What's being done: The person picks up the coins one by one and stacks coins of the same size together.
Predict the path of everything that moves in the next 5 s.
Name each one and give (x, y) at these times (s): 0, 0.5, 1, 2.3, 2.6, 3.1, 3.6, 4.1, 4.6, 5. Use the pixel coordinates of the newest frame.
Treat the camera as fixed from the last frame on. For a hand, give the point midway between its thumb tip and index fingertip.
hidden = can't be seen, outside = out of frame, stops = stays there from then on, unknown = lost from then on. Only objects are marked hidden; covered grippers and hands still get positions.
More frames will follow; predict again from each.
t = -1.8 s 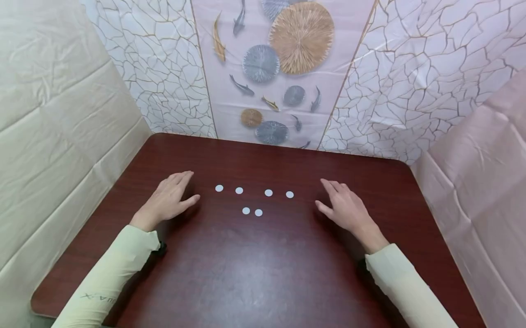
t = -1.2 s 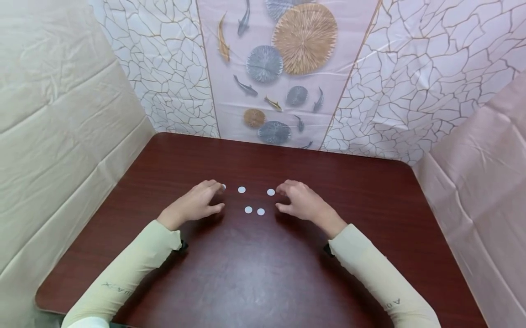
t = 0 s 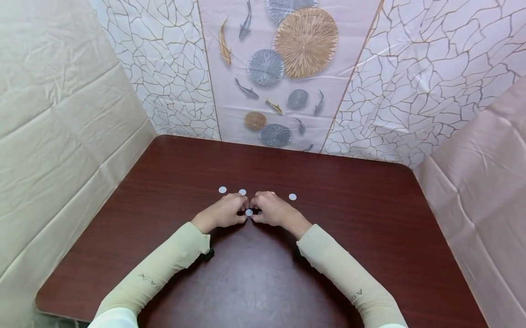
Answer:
small silver coin: (249, 212) (248, 212) (247, 214) (244, 223) stops
left hand: (251, 213) (251, 213) (251, 214) (247, 223) stops
right hand: (257, 213) (258, 214) (257, 215) (256, 218) (263, 214) (266, 215) (266, 217) (270, 217) (263, 215) (258, 217)

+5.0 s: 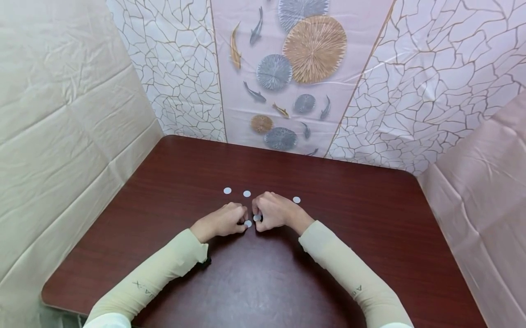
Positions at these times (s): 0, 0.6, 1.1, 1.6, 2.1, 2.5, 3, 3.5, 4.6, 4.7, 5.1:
small silver coin: (257, 218) (251, 222) stops

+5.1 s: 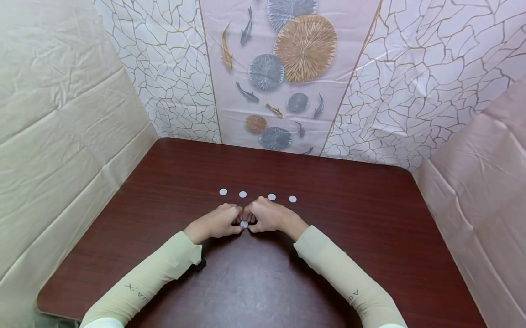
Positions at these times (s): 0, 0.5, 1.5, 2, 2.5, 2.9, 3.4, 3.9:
right hand: (253, 224) (254, 224) (288, 202) (296, 197) (299, 199) stops

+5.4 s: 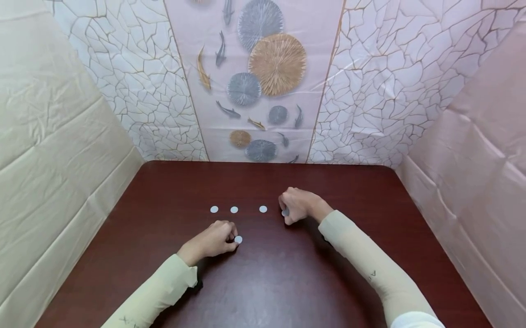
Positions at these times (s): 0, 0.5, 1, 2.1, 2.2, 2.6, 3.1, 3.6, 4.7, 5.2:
small silver coin: (285, 212) (286, 220) (287, 227) (290, 237) stops
left hand: (242, 240) (241, 241) (242, 241) (241, 239) (241, 239) (241, 239) (241, 239) (238, 220) (239, 209) (240, 209)
right hand: (291, 214) (292, 221) (293, 228) (296, 237) stops

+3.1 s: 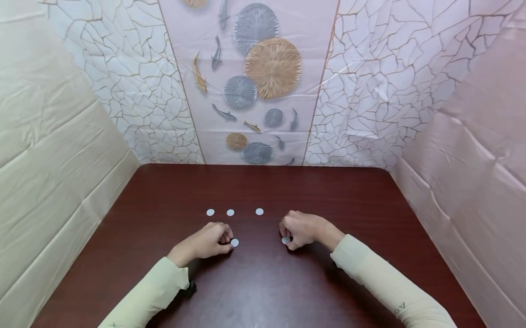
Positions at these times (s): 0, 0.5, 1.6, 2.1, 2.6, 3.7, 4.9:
left hand: (237, 241) (234, 222) (235, 211) (237, 212) (234, 212) (235, 214) (240, 216)

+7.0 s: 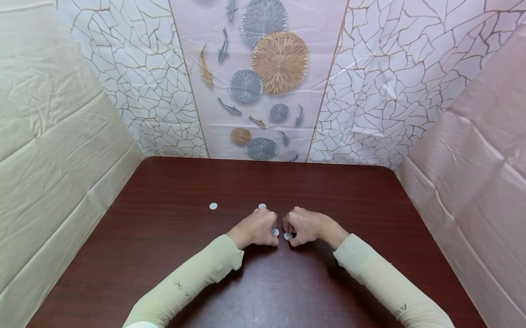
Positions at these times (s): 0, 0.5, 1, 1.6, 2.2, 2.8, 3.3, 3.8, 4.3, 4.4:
small silver coin: (275, 232) (280, 235) (283, 235) (285, 235) (287, 235) stops
left hand: (278, 234) (282, 238) (285, 238) (284, 239) (286, 238) stops

